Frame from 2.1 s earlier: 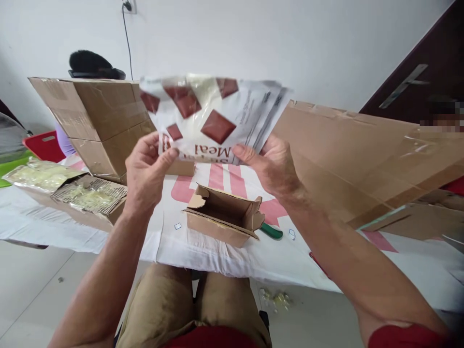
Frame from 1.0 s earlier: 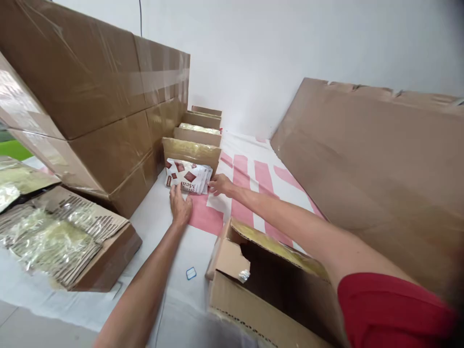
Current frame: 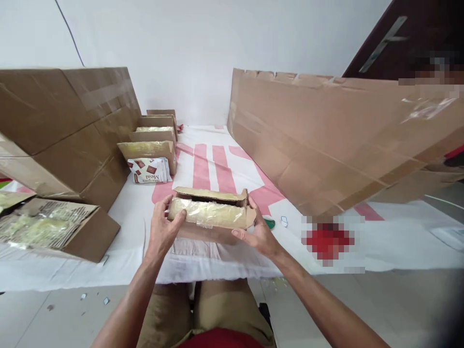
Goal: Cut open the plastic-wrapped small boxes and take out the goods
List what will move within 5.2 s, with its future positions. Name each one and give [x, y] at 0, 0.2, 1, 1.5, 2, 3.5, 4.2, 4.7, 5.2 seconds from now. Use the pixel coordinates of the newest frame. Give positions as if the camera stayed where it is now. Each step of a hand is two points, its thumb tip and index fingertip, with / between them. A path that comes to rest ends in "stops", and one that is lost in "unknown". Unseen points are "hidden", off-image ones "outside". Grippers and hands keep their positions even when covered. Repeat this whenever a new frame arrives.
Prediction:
small cardboard box with taped flaps: [210, 215] [208, 216] [216, 218] [210, 218] [210, 219] [145, 179] [144, 170] stops
small wrapped box with corrugated top: [58, 229] [58, 229] [58, 229] [58, 229] [58, 229] [58, 229] [58, 229] [63, 224] [172, 204]
left hand: [182, 210]/[173, 197] [179, 214]/[170, 199] [189, 214]/[191, 211] [207, 240]/[214, 198] [167, 238]/[167, 206] [164, 191]/[136, 190] [171, 213]/[163, 201] [91, 246]/[61, 246] [216, 255]/[196, 221]
right hand: [232, 231]/[244, 191] [243, 232]/[248, 194] [264, 208]/[252, 189] [242, 229]/[231, 220] [247, 244]/[244, 214] [177, 196]/[177, 186] [178, 194]/[177, 189] [100, 204]/[98, 206] [201, 178]/[185, 188]

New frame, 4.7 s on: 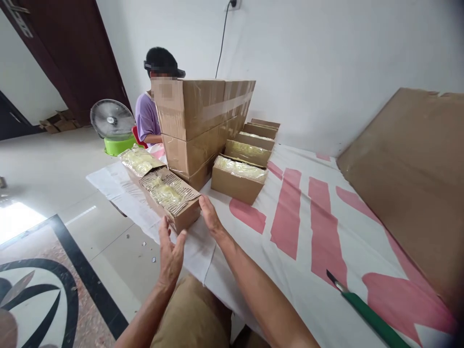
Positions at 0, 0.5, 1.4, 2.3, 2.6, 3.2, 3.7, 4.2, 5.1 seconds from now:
small wrapped box with corrugated top: [171, 198] [261, 234] [279, 250] [310, 270] [310, 270] [310, 270] [310, 270] [310, 270] [303, 276]
small blue-edged white tag: [193, 220] [193, 220] [193, 220] [193, 220] [193, 220] [203, 239] [216, 265] outside outside
left hand: [182, 229]/[164, 214] outside/[285, 273] [199, 245]/[201, 238] [204, 250]/[208, 240] [183, 244]/[183, 239] [191, 220]/[194, 215] [223, 267]/[213, 265] outside [269, 251]/[249, 226]
right hand: [201, 198]/[194, 196] [317, 228]/[276, 222] [299, 311]/[307, 302] [292, 318]/[285, 300] [237, 262]/[227, 250] [222, 218]/[225, 212] [225, 297]/[219, 294] outside [345, 334]/[341, 289]

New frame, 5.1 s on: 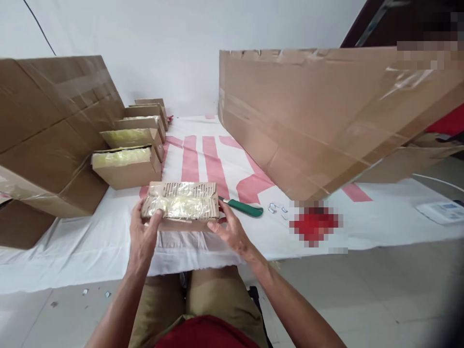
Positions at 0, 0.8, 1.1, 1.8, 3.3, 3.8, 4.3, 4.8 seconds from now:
small wrapped box with corrugated top: [181, 206] [160, 223] [157, 227] [159, 229] [163, 226] stops
green utility knife: [243, 207] [223, 183] [150, 211] [145, 215] [156, 213] [170, 204] [171, 209] hidden
left hand: [152, 206]/[140, 197] [129, 234]/[131, 214] [125, 241]/[127, 210] [127, 240]/[125, 209] [127, 242]/[121, 210] [126, 242]/[120, 211] [144, 230]/[149, 225] [142, 231]/[149, 223]
right hand: [205, 221]/[209, 197] [223, 188]/[219, 190] [154, 211]/[158, 215] [163, 211]/[164, 215] [172, 209]/[177, 213] [184, 203]/[191, 210] [180, 209]/[186, 215] unknown

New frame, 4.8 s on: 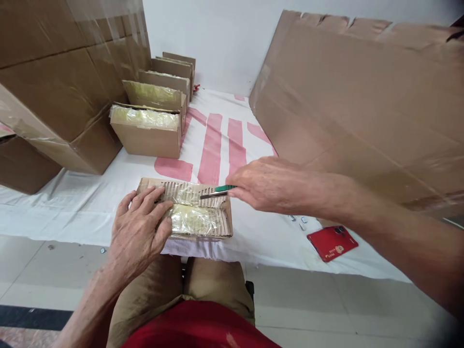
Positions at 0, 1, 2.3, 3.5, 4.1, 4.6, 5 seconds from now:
small wrapped box with corrugated top: [186, 210] [190, 213] [186, 208] [221, 176] stops
yellow cartoon snack box: hidden hidden [186, 203] [235, 192] hidden [25, 161] [119, 179]
left hand: [167, 215]/[172, 207] [173, 228]/[160, 213] [153, 249]/[160, 248] [177, 204]/[163, 160] [54, 125]/[29, 89] [58, 188]/[41, 172] [132, 200]/[115, 183]

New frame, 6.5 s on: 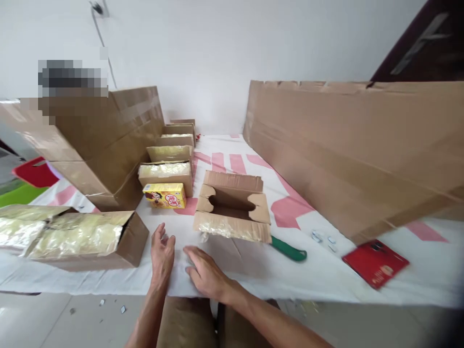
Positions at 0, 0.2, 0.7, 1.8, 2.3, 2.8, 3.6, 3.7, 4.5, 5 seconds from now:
small cardboard box with taped flaps: [166, 176] [166, 176] [166, 176] [166, 176] [166, 176] [166, 176] [166, 174] [164, 175] [173, 147] [173, 147]
small wrapped box with corrugated top: [232, 208] [232, 208] [232, 208] [174, 208] [174, 208] [162, 209] [157, 208] [156, 207] [162, 189] [170, 173]
small box with yellowish plastic wrap: [91, 239] [91, 239] [91, 239] [91, 239] [91, 239] [77, 247] [93, 243] stops
left hand: [172, 235]/[165, 224] [187, 247]/[181, 234] [210, 216]/[194, 201] [168, 233]/[151, 225] [152, 230]/[149, 213] [122, 235]/[127, 215] [182, 225]/[154, 222] [182, 224]/[153, 222] [184, 202]/[160, 199] [189, 185]/[168, 181]
right hand: [190, 266]/[181, 255] [252, 283]/[245, 289] [271, 185]/[250, 178] [191, 218]/[201, 186] [192, 217]/[201, 187] [180, 217]/[189, 184] [185, 185]/[189, 176] [183, 187]/[185, 178] [192, 183]/[191, 179] [195, 183]/[194, 178]

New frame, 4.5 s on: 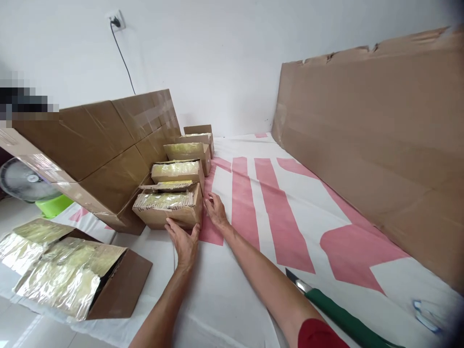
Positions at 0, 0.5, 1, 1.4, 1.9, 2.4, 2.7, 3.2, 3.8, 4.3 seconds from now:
small wrapped box with corrugated top: [169, 206] [180, 186] [184, 177] [178, 181] stops
small box with yellowish plastic wrap: [81, 278] [81, 278] [81, 278] [81, 278] [141, 288] [229, 303] [233, 308] [233, 290] [230, 290] [229, 291]
green utility knife: [337, 314] [337, 314] [337, 314] [337, 314] [337, 314] [337, 314] [323, 308] [344, 309] [240, 277] [418, 262]
left hand: [195, 222]/[167, 217] [202, 200]/[178, 194] [202, 195]/[188, 184] [125, 306]/[115, 282] [160, 340]/[127, 307] outside [178, 316]/[178, 298] [193, 286]/[195, 263] stops
right hand: [205, 197]/[204, 192] [208, 198]/[207, 191] [207, 198]/[207, 192] [194, 204]/[194, 205] unknown

